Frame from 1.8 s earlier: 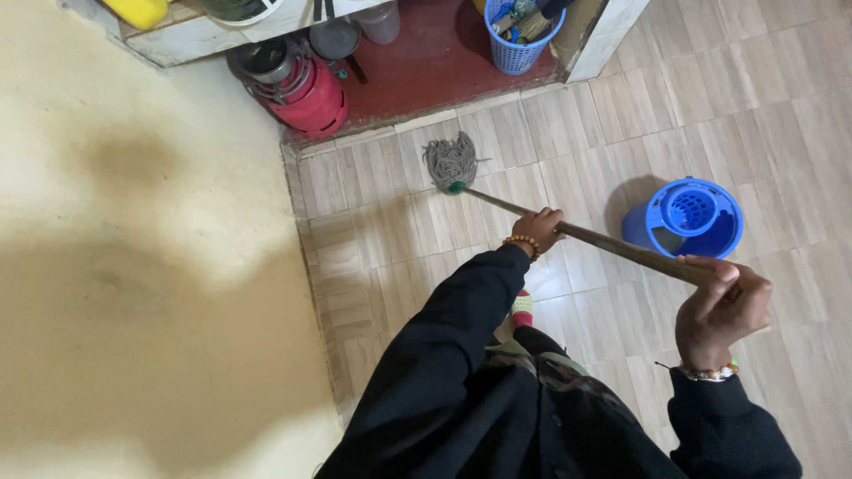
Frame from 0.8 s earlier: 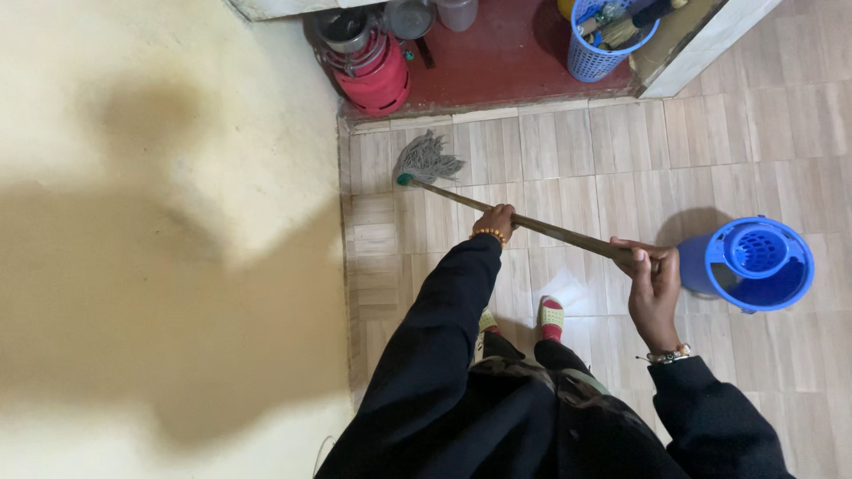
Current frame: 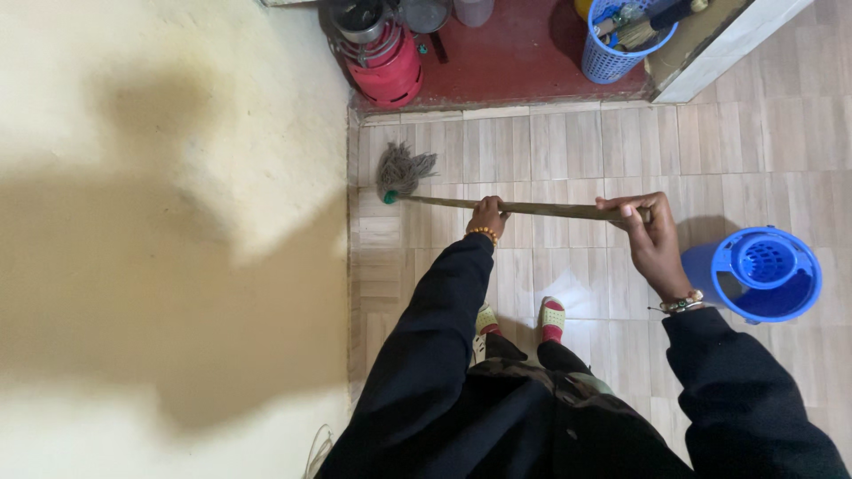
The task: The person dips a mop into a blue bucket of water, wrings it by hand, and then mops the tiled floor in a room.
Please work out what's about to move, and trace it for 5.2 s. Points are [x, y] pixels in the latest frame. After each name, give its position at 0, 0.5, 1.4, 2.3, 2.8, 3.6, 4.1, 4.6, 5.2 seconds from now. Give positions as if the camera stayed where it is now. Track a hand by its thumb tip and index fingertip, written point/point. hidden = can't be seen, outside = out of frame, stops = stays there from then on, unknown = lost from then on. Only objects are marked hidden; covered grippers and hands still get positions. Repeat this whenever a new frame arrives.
grey string mop with wooden handle: [461, 204] [475, 199] [532, 181] [615, 190] [601, 216] [561, 217] [525, 217] [481, 206] [482, 209]
left hand: [512, 209]/[503, 200] [539, 192]/[499, 173] [593, 190]/[543, 158] [647, 215]/[634, 197] [658, 243]/[646, 232] [626, 256]/[617, 240] [583, 249]/[574, 235] [537, 230]/[529, 220] [539, 225]/[528, 214]
right hand: [626, 206]/[628, 206] [634, 154]/[641, 142] [654, 190]/[656, 191] [702, 221]/[710, 221] [812, 243]/[799, 239] [826, 307]/[805, 297] [760, 289]/[739, 291] [670, 250]/[669, 249] [665, 239]/[663, 236]

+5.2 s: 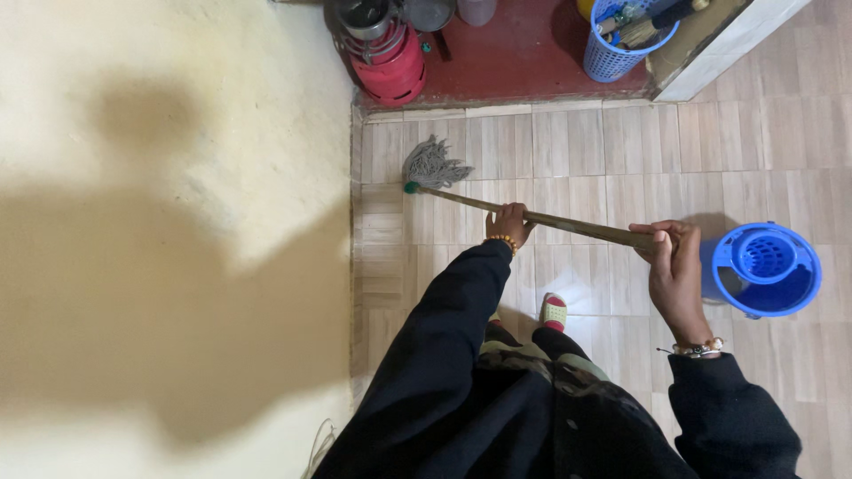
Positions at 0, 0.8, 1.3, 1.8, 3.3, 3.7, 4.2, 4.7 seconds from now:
grey string mop with wooden handle: [479, 204] [513, 207] [537, 196] [558, 193] [595, 207] [611, 210] [617, 215] [566, 225]
left hand: [537, 221]/[526, 210] [591, 219]/[550, 193] [591, 200]/[569, 185] [609, 198]/[590, 192] [661, 229]/[660, 224] [659, 246]/[667, 236] [710, 273]/[672, 272] [639, 288]/[591, 289]
right hand: [660, 232]/[658, 228] [680, 201]/[689, 186] [667, 198]/[679, 180] [668, 207]/[679, 191] [606, 222]/[608, 210] [611, 226]/[619, 222] [609, 238]/[613, 237] [564, 236]/[565, 237]

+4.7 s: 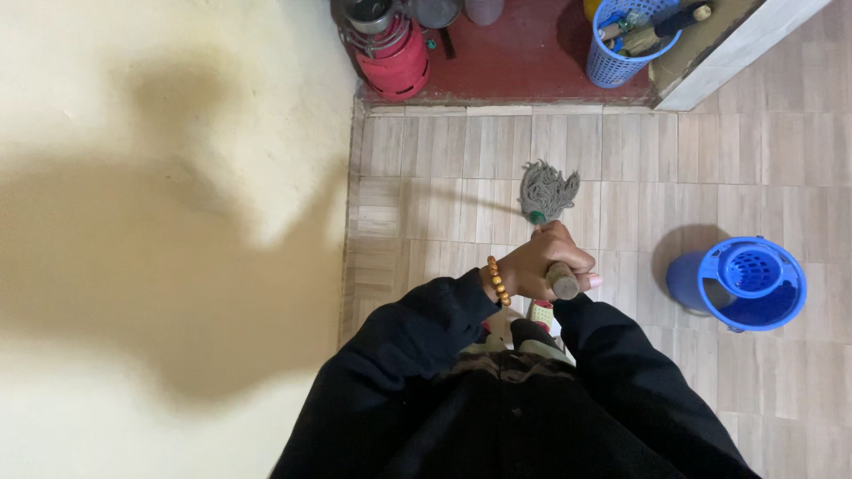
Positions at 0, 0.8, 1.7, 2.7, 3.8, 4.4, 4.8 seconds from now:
grey string mop with wooden handle: [538, 222] [464, 186] [387, 167] [403, 196] [520, 196] [574, 198] [578, 215]
left hand: [595, 285]/[550, 284] [495, 272]/[465, 268] [451, 225]/[432, 235] [472, 216]/[456, 234] [522, 258]/[518, 258] [524, 249]/[519, 244] [514, 232]/[504, 233]
right hand: [540, 235]/[542, 237] [462, 198]/[466, 201] [396, 196]/[395, 192] [419, 228]/[419, 225] [495, 236]/[496, 234] [527, 227]/[524, 226] [522, 232]/[521, 228]

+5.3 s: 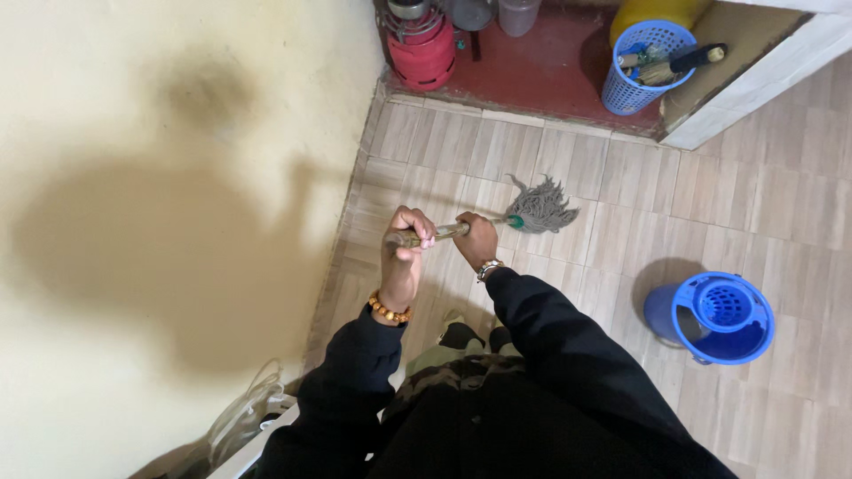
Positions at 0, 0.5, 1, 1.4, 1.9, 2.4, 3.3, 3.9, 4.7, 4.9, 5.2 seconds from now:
grey string mop with wooden handle: [498, 221] [443, 204] [394, 204] [380, 218] [422, 232] [472, 228] [555, 237] [542, 249] [482, 229] [462, 223] [434, 212]
left hand: [404, 245]/[421, 234] [367, 255]/[390, 262] [371, 275]/[382, 273] [390, 285]/[397, 279] [385, 280]/[384, 284] [398, 285]/[400, 263] [448, 258]/[448, 242] [416, 238]/[434, 235] [387, 266]/[389, 274] [375, 269]/[376, 278] [369, 276]/[365, 284]
right hand: [456, 227]/[459, 220] [425, 221]/[424, 217] [391, 225]/[391, 221] [384, 245]/[383, 241] [408, 264]/[408, 259] [443, 259]/[442, 255] [503, 251]/[505, 249] [479, 245]/[489, 250] [434, 232]/[444, 238] [422, 230]/[429, 231] [404, 229]/[412, 229]

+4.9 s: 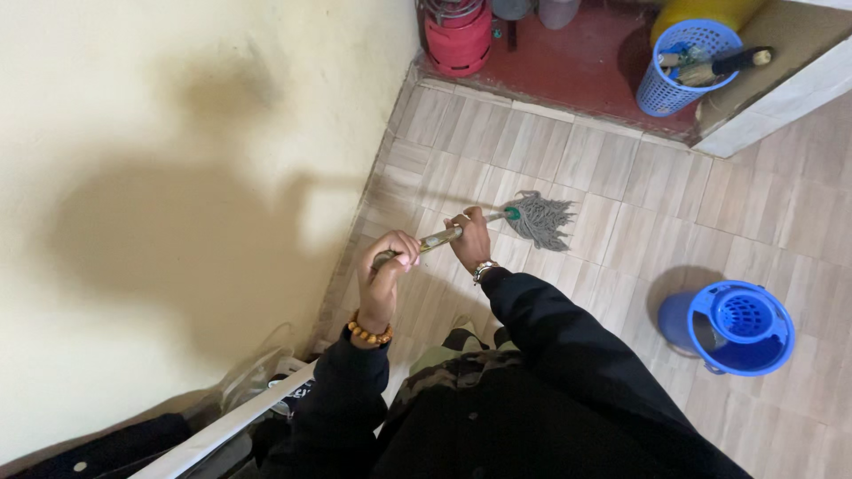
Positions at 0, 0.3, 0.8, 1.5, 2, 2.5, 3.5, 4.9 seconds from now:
grey string mop with wooden handle: [490, 218] [462, 206] [396, 203] [398, 234] [446, 242] [467, 282] [525, 297] [478, 289]
left hand: [404, 257]/[403, 266] [398, 263]/[393, 271] [395, 282]/[383, 277] [350, 278]/[334, 270] [366, 291]/[370, 274] [413, 312]/[421, 302] [486, 313]/[479, 307] [383, 338]/[389, 340]
right hand: [446, 223]/[453, 225] [428, 221]/[436, 221] [387, 225]/[394, 223] [387, 260]/[386, 255] [425, 268]/[423, 263] [465, 279]/[462, 274] [514, 288]/[518, 283] [426, 274]/[440, 279]

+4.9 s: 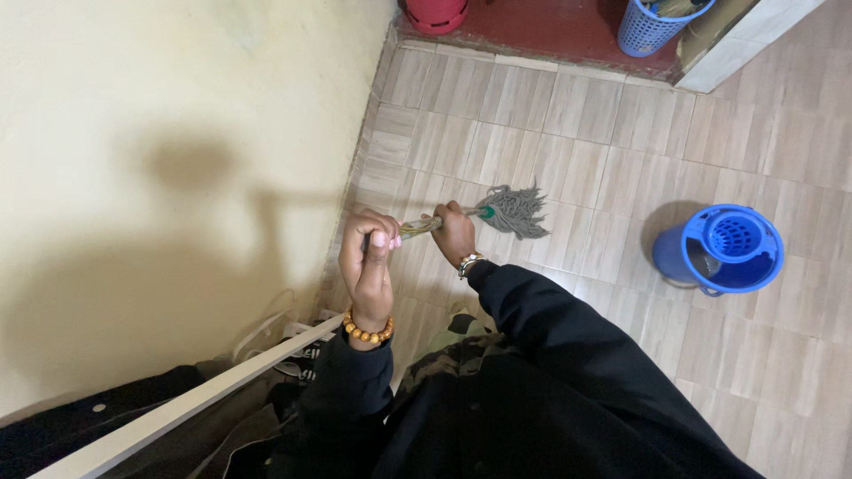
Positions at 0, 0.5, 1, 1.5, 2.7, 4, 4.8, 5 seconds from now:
grey string mop with wooden handle: [470, 212] [418, 204] [374, 211] [400, 231] [465, 262] [483, 280] [465, 274] [451, 270]
left hand: [380, 233]/[387, 238] [354, 260]/[359, 262] [347, 277]/[346, 269] [346, 259]/[331, 247] [411, 272]/[402, 275] [427, 258]/[407, 241] [391, 306]/[395, 307] [387, 314]/[391, 318]
right hand: [423, 216]/[437, 220] [389, 222]/[401, 224] [359, 239]/[367, 237] [376, 262]/[377, 256] [456, 261]/[457, 258] [465, 272]/[477, 269] [424, 266]/[435, 250] [416, 268]/[424, 250]

